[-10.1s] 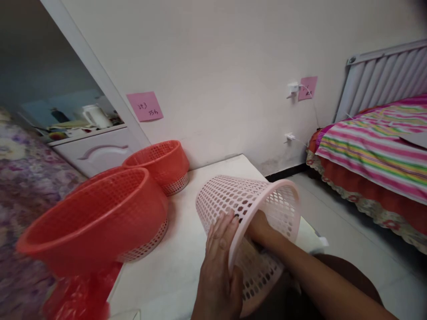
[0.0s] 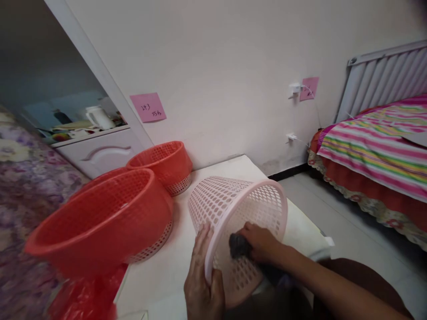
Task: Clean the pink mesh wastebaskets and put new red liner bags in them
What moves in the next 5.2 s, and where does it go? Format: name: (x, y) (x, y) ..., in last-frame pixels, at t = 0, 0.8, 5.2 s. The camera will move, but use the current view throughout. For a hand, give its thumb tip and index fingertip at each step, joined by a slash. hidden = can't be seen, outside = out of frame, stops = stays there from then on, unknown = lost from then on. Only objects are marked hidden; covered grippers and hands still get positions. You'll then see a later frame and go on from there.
pink mesh wastebasket: (237, 227) (242, 220) hidden
dark gray cleaning cloth: (246, 251) (246, 267) hidden
left hand: (210, 263)/(205, 231) (220, 263)/(217, 231) unknown
right hand: (251, 251)/(238, 238) (236, 268)/(225, 249) unknown

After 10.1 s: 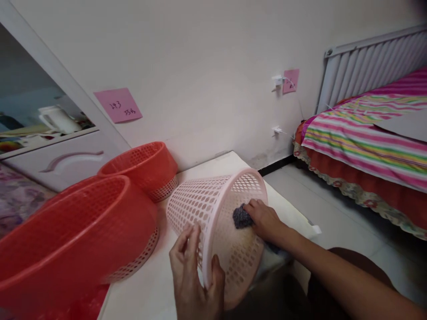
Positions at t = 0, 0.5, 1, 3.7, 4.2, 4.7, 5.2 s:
pink mesh wastebasket: (219, 227) (225, 212) (228, 225) (232, 238) (230, 232) (229, 228) (224, 235)
dark gray cleaning cloth: (244, 218) (241, 269) (245, 206) hidden (255, 269) (233, 277) (244, 212)
left hand: (212, 256)/(200, 228) (211, 256)/(198, 227) (210, 248)/(205, 217) (223, 281)/(231, 245) unknown
right hand: (257, 224)/(245, 215) (234, 275)/(223, 255) (256, 213)/(246, 202) unknown

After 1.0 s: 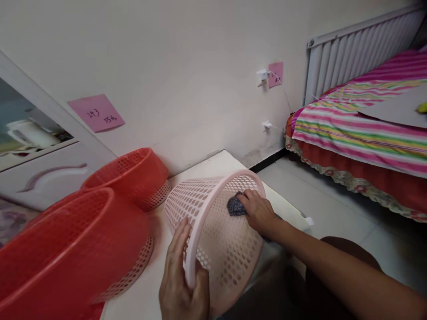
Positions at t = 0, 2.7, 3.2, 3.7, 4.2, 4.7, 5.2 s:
pink mesh wastebasket: (216, 231) (218, 246) (217, 240) (216, 234) (213, 242) (213, 233) (209, 224)
dark gray cleaning cloth: (238, 206) hidden (252, 269) (228, 282) (237, 213) (228, 277) (184, 291)
left hand: (198, 259)/(190, 227) (211, 293)/(216, 255) unknown

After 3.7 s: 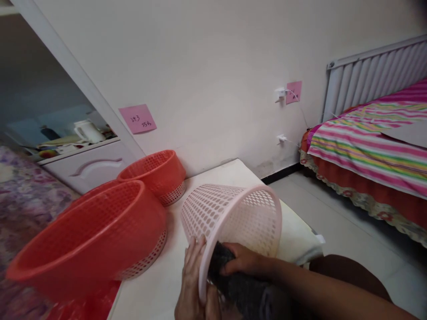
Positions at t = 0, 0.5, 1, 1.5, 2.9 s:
pink mesh wastebasket: (231, 229) (227, 236) (228, 228) (225, 220) (222, 235)
dark gray cleaning cloth: (235, 279) (247, 218) (236, 274) (207, 262) (252, 202)
left hand: (206, 279)/(203, 249) (204, 272)/(204, 240) (206, 268)/(205, 237) (212, 262)/(207, 237) (190, 258)/(193, 231)
right hand: (222, 281)/(211, 263) (260, 224)/(246, 213) (240, 286)/(226, 265) (235, 264)/(216, 242) (254, 204)/(245, 190)

